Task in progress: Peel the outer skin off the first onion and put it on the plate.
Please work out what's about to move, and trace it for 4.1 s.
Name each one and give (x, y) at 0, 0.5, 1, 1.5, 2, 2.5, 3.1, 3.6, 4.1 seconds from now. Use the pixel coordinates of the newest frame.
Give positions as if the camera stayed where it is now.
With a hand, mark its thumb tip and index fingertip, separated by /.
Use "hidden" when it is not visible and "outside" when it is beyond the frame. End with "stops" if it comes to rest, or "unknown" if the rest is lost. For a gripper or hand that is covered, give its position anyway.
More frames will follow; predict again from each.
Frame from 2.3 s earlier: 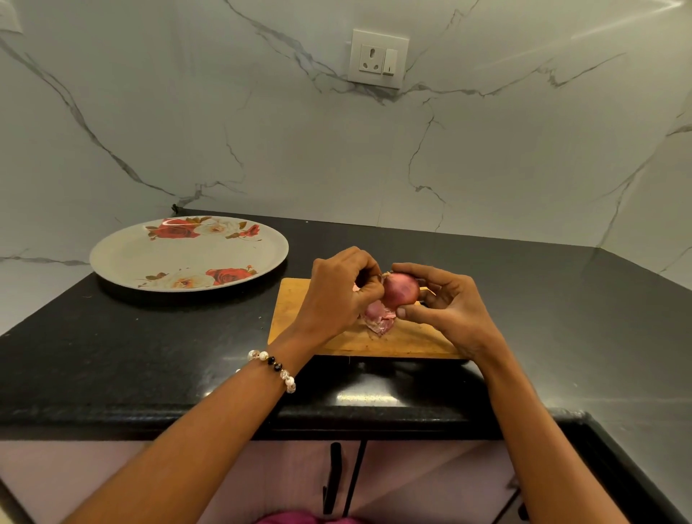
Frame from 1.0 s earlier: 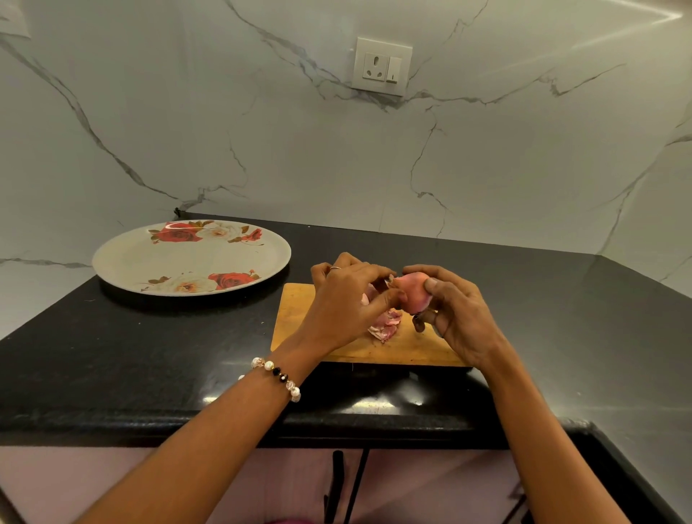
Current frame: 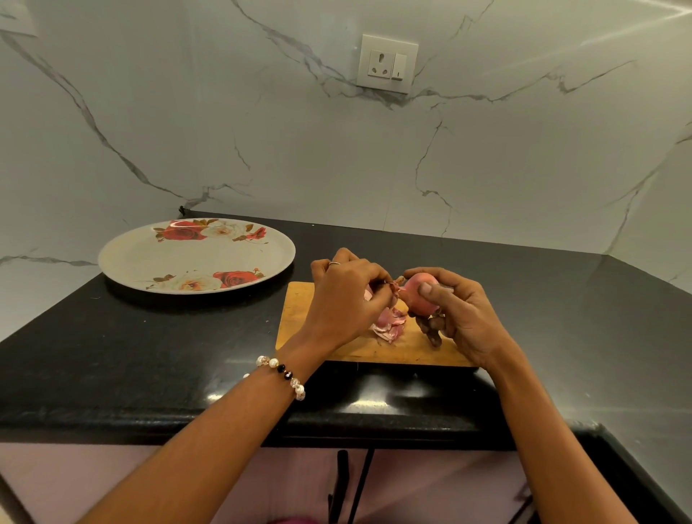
left hand: (392, 282)/(392, 282) (390, 273)/(387, 273) (395, 286)/(393, 278) (397, 280)/(393, 279) (378, 272)/(379, 269) (400, 290)/(402, 277) (398, 292)/(392, 284) stops
right hand: (415, 284)/(407, 277) (419, 293)/(418, 265) (407, 318)/(405, 273) (412, 302)/(412, 267) (419, 295)/(421, 261) (416, 302)/(415, 268) (410, 305)/(407, 273) (411, 305)/(407, 274) (425, 283)/(418, 265)

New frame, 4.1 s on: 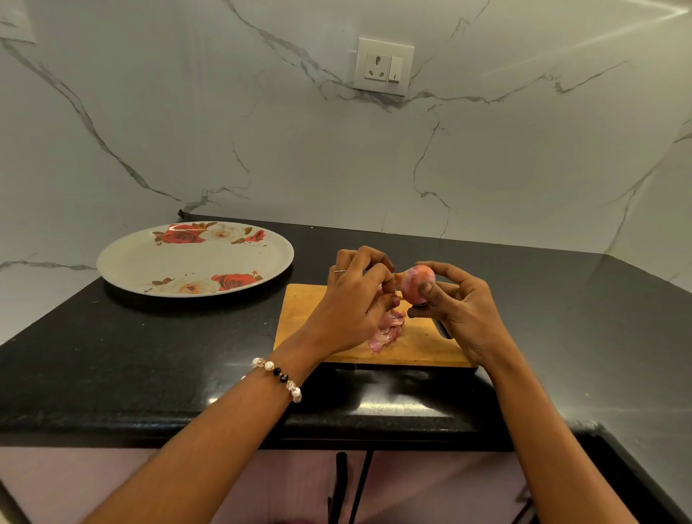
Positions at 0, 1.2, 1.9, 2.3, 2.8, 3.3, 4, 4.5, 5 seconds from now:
small red onion: (417, 284) (408, 293) (409, 292) (409, 296) (411, 293) (419, 282) (412, 286) stops
right hand: (423, 284)/(415, 266) (403, 312)/(405, 278) (402, 314)/(407, 277) (399, 319)/(408, 279) (405, 315)/(410, 278) (425, 282)/(418, 263) (415, 300)/(412, 266) (408, 313)/(408, 273) (408, 311)/(409, 271)

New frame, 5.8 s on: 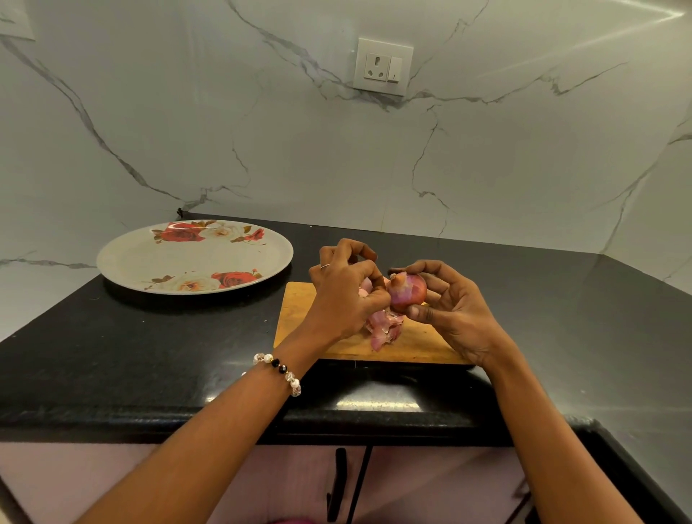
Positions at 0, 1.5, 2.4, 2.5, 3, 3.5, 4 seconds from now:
small red onion: (407, 291) (412, 286) (414, 288) (414, 289) (414, 288) (412, 289) (418, 283)
left hand: (385, 289)/(381, 290) (390, 281)/(389, 278) (405, 286)/(401, 274) (402, 286)/(399, 278) (403, 287)/(397, 276) (399, 287)/(398, 279) (380, 294)/(394, 288)
right hand: (408, 309)/(405, 271) (421, 290)/(408, 264) (425, 281)/(409, 267) (423, 283)/(407, 269) (424, 282)/(407, 268) (421, 284)/(405, 271) (426, 273)/(415, 268)

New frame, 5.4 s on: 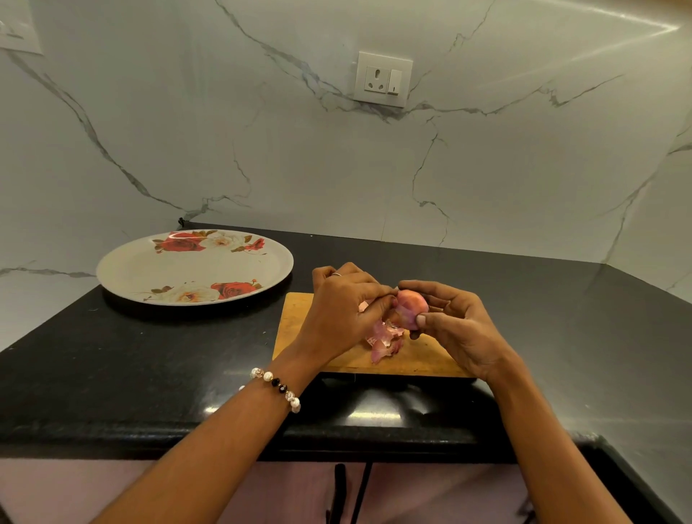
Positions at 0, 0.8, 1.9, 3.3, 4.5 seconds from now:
left hand: (394, 295)/(393, 289) (397, 300)/(396, 296) (399, 300)/(399, 289) (398, 298)/(397, 292) (380, 287)/(377, 292)

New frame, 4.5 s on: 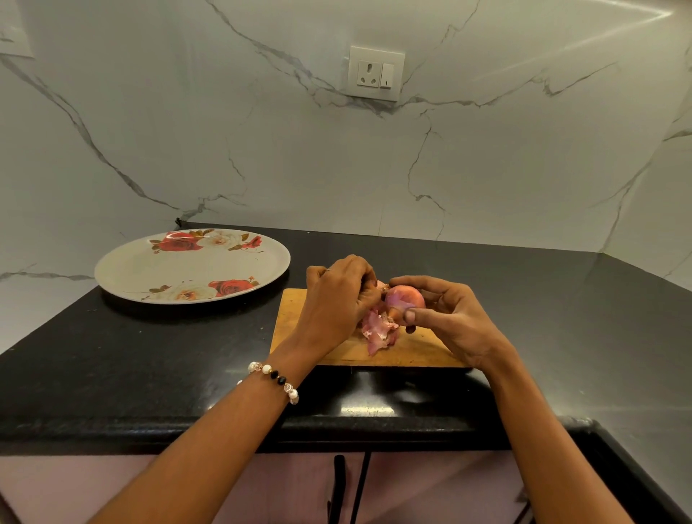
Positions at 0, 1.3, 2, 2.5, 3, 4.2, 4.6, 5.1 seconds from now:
small red onion: (404, 304) (401, 307) (412, 295) (406, 299) (405, 298) (405, 297) (403, 303) (417, 287)
left hand: (375, 281)/(372, 285) (389, 293)/(383, 294) (387, 276)/(383, 278) (394, 295)/(393, 285) (390, 286)/(391, 279) (387, 287)/(386, 279) (384, 294)/(378, 296) (379, 278)/(378, 283)
right hand: (403, 311)/(392, 281) (398, 320)/(391, 287) (416, 309)/(401, 278) (407, 309)/(395, 280) (405, 307)/(395, 279) (405, 307)/(396, 277) (402, 313)/(393, 282) (421, 289)/(405, 269)

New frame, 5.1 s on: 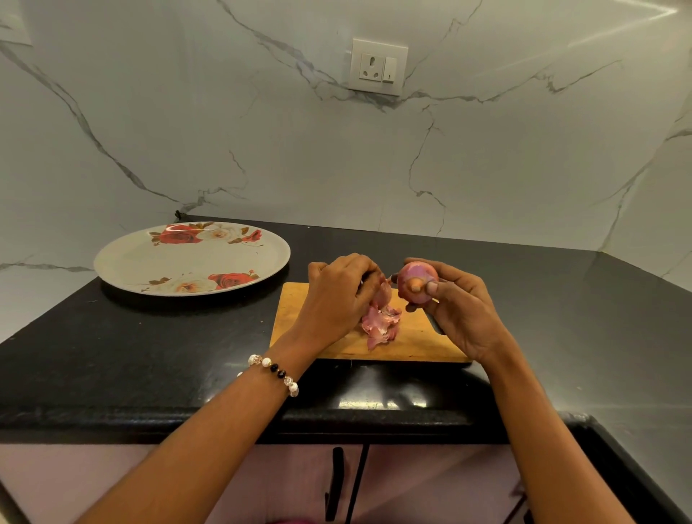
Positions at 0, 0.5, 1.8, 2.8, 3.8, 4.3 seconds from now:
left hand: (380, 273)/(379, 278) (389, 280)/(394, 267) (376, 290)/(389, 284) (400, 291)/(402, 281) (378, 291)/(387, 283) (380, 276)/(389, 269)
right hand: (421, 284)/(406, 264) (423, 284)/(399, 275) (422, 276)/(398, 276) (417, 278)/(400, 273) (426, 269)/(404, 279) (425, 274)/(406, 269)

